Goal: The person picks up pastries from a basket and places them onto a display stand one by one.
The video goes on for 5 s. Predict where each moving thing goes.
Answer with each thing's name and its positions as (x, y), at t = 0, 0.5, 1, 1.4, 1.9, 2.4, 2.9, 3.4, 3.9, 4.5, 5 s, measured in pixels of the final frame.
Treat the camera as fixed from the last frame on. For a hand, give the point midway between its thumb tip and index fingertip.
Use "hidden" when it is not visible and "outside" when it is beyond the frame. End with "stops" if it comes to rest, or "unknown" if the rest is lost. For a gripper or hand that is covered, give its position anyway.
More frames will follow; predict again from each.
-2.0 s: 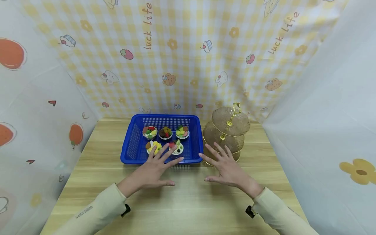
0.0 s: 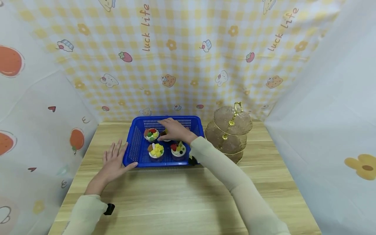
cupcake with strawberry and green leaves: (151, 135) (151, 135) (151, 135) (151, 135) (150, 134) (151, 135) (149, 130) (155, 125) (175, 127) (207, 122) (222, 118)
right hand: (154, 131) (152, 129) (150, 132) (149, 133) (147, 134) (147, 134) (146, 130) (152, 124) (172, 125) (205, 121) (220, 117)

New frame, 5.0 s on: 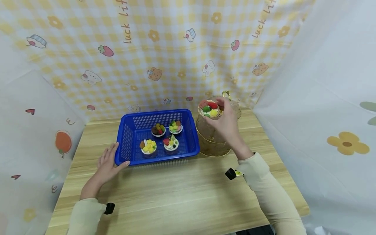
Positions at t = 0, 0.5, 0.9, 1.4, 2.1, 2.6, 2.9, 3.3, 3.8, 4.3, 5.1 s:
cupcake with strawberry and green leaves: (210, 110) (218, 109) (217, 110) stops
right hand: (208, 108) (218, 110) (216, 110) (214, 111) (213, 116) (172, 130) (156, 125) (152, 125) stops

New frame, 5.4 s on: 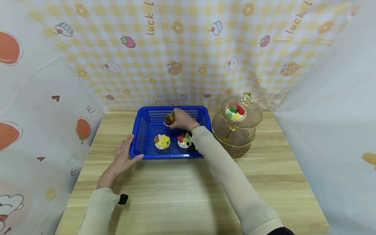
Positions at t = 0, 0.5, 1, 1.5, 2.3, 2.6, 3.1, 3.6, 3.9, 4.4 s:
chocolate cupcake with fruit: (170, 119) (177, 116) (187, 120) (215, 139) (265, 118) (262, 112) stops
right hand: (168, 122) (173, 117) (183, 120) (211, 139) (263, 117) (261, 111) (257, 109) (256, 110) (256, 112) (261, 109)

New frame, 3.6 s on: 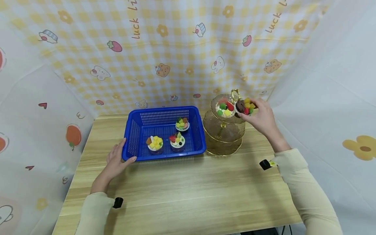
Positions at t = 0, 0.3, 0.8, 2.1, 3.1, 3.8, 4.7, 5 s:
cupcake with green and yellow fruit and pink cream: (183, 124) (183, 124) (183, 124) (183, 124) (180, 126) (180, 124) (174, 114) (172, 113)
right hand: (243, 107) (242, 108) (247, 105) (184, 121) (175, 126) (178, 121) (171, 114) (168, 112)

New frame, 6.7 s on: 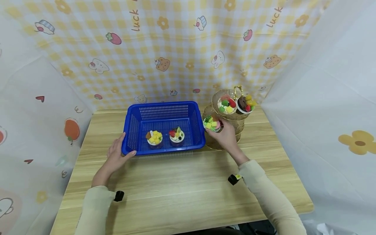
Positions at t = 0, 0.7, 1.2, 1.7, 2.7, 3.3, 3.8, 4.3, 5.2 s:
right hand: (209, 124) (214, 118) (213, 122) (213, 120) (201, 134) (164, 129) (153, 133) (151, 137) (151, 138)

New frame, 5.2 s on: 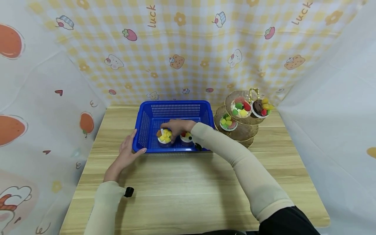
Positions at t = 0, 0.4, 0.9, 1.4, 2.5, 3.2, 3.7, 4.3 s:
cupcake with yellow mango cubes: (164, 136) (164, 136) (162, 123) (160, 115) (224, 139) (250, 134) (251, 127) (251, 123)
right hand: (162, 137) (161, 137) (159, 125) (158, 115) (224, 141) (251, 135) (251, 128) (252, 124)

